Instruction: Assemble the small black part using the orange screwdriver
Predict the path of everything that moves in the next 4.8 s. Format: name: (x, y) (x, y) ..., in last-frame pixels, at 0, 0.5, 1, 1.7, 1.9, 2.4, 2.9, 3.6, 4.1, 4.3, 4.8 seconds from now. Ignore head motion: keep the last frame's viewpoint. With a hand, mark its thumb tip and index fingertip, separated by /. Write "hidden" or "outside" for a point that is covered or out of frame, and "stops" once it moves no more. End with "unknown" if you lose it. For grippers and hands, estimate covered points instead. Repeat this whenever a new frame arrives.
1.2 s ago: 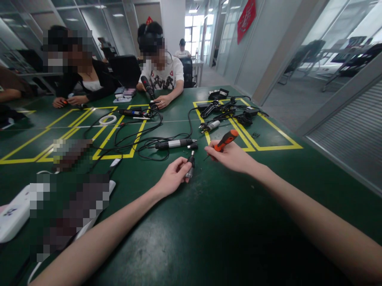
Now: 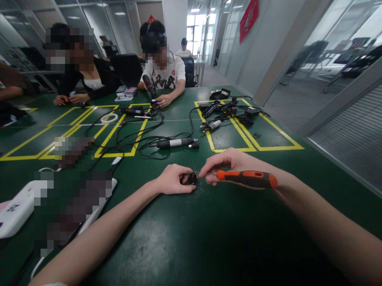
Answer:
orange and black screwdriver: (236, 177) (208, 149) (204, 155) (205, 153) (206, 155) (204, 156) (206, 152) (208, 154) (212, 156) (213, 157) (209, 157)
left hand: (194, 187)/(189, 185) (199, 187)/(192, 181) (199, 187)/(192, 181) (199, 190)/(191, 181) (199, 190)/(192, 182) (199, 191)/(191, 181) (198, 188)/(194, 179) (198, 189)/(193, 180) (186, 176)/(189, 182) (186, 175)/(189, 181) (188, 179)/(190, 181)
right hand: (205, 182)/(201, 182) (198, 170)/(199, 175) (195, 173)/(194, 177) (198, 171)/(198, 170) (197, 173)/(196, 173) (199, 174)/(195, 171) (195, 168)/(198, 169) (198, 168)/(194, 164) (197, 166)/(192, 163) (199, 169)/(192, 162) (196, 170)/(191, 163)

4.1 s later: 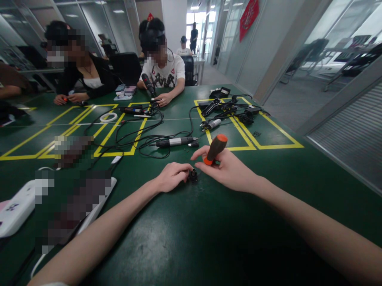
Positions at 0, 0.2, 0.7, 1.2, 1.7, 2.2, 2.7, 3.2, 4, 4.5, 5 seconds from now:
orange and black screwdriver: (212, 154) (213, 156) (209, 156) (207, 152) (209, 155) (210, 153) (213, 156) (210, 156) (206, 151) (195, 155) (188, 151)
left hand: (186, 175)/(189, 181) (186, 174)/(189, 180) (187, 178)/(190, 180) (188, 178)/(191, 180) (188, 178)/(191, 179) (189, 178)/(191, 180) (189, 179)/(190, 181) (189, 178)/(191, 180) (195, 186)/(200, 177) (193, 161)/(196, 127) (201, 159)/(206, 141)
right hand: (196, 165)/(192, 162) (198, 168)/(192, 161) (196, 168)/(191, 161) (197, 167)/(191, 160) (195, 167)/(192, 163) (196, 166)/(192, 160) (196, 166)/(193, 158) (197, 168)/(191, 160) (196, 165)/(192, 160) (189, 171)/(193, 164) (196, 185)/(192, 173)

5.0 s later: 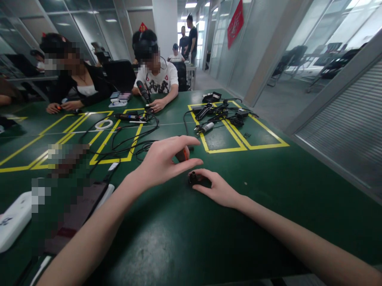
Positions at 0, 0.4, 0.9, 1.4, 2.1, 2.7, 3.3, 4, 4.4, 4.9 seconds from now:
orange and black screwdriver: (183, 155) (179, 152) (188, 157) (187, 162) (185, 156) (185, 156) (186, 155) (190, 155) (186, 151) (186, 154)
left hand: (196, 162)/(200, 145) (191, 160)/(196, 140) (192, 133)/(198, 161) (195, 154)/(191, 153) (189, 134)/(191, 154) (193, 134)/(194, 159) (190, 139)/(190, 155) (202, 151)/(193, 146) (192, 152)/(200, 138) (192, 156)/(206, 140)
right hand: (194, 187)/(189, 176) (192, 186)/(188, 177) (195, 186)/(190, 178) (194, 185)/(189, 177) (192, 187)/(188, 179) (191, 187)/(187, 178) (191, 185)/(188, 176) (192, 185)/(187, 177) (193, 187)/(185, 169) (195, 189)/(184, 170)

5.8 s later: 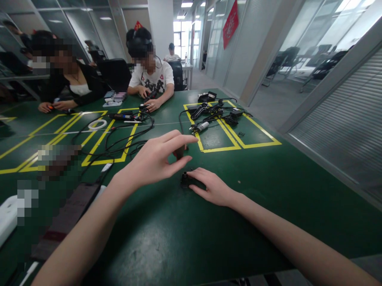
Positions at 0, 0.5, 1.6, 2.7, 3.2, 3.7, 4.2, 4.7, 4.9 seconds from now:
left hand: (187, 157)/(198, 145) (187, 158)/(201, 141) (184, 155)/(202, 144) (182, 157)/(200, 138) (185, 158)/(199, 140) (191, 158)/(193, 144) (185, 157)/(198, 136) (187, 157)/(197, 139) (183, 157)/(202, 140)

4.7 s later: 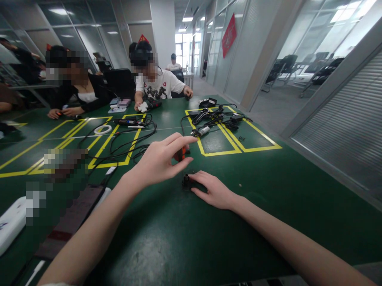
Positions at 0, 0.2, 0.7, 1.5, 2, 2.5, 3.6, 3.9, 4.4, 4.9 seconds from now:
orange and black screwdriver: (180, 156) (183, 155) (182, 155) (183, 156) (182, 161) (176, 164) (176, 161) (177, 164) (176, 155) (178, 162)
left hand: (188, 159)/(198, 143) (184, 160)/(202, 144) (182, 160)/(201, 142) (189, 160)/(201, 140) (185, 164)/(201, 151) (185, 166)/(192, 156) (184, 161)/(193, 156) (180, 164)/(193, 164) (186, 157)/(179, 157) (185, 162)/(194, 155)

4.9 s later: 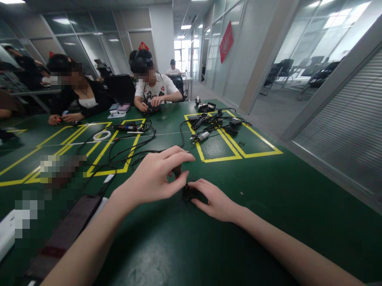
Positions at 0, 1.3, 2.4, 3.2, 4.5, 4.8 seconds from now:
orange and black screwdriver: (177, 171) (179, 173) (182, 175) (185, 172) stops
left hand: (184, 171)/(193, 163) (185, 174)/(199, 159) (183, 174)/(204, 158) (185, 175)/(208, 155) (187, 173)/(204, 161) (188, 173)/(204, 161)

